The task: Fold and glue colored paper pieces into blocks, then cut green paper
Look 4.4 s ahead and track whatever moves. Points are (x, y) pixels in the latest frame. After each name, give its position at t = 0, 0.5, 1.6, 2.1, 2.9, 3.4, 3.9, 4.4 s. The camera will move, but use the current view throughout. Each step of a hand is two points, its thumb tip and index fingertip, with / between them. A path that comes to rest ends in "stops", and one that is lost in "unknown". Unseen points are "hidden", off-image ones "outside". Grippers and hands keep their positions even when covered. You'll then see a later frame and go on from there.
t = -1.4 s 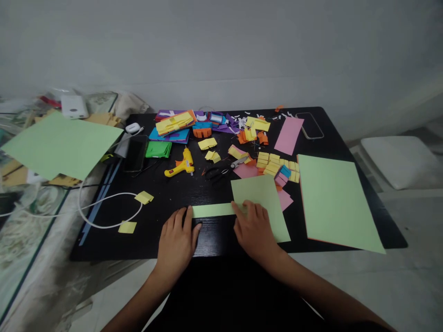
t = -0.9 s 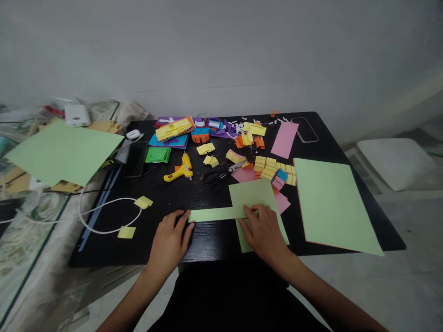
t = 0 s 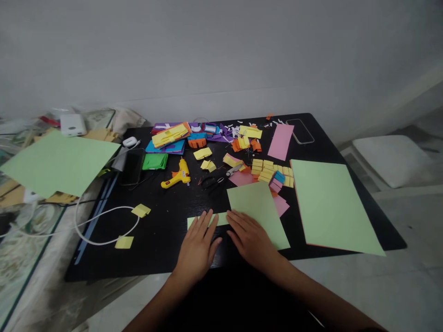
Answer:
folded light green paper strip: (221, 219) (219, 220) (220, 218) (220, 218) (226, 214) (224, 212) (224, 224) (228, 232)
left hand: (218, 237)/(220, 217) (201, 241)/(198, 216) (181, 237)/(183, 224) (180, 229)/(181, 230) (219, 220)/(222, 215) (220, 211)/(214, 211) (228, 219)/(227, 213) (221, 215)/(225, 211)
right hand: (231, 230)/(224, 218) (238, 228)/(230, 216) (242, 224)/(233, 215) (243, 224)/(234, 215) (237, 219)/(234, 220) (237, 217)/(237, 193) (223, 214)/(228, 216) (230, 215)/(227, 218)

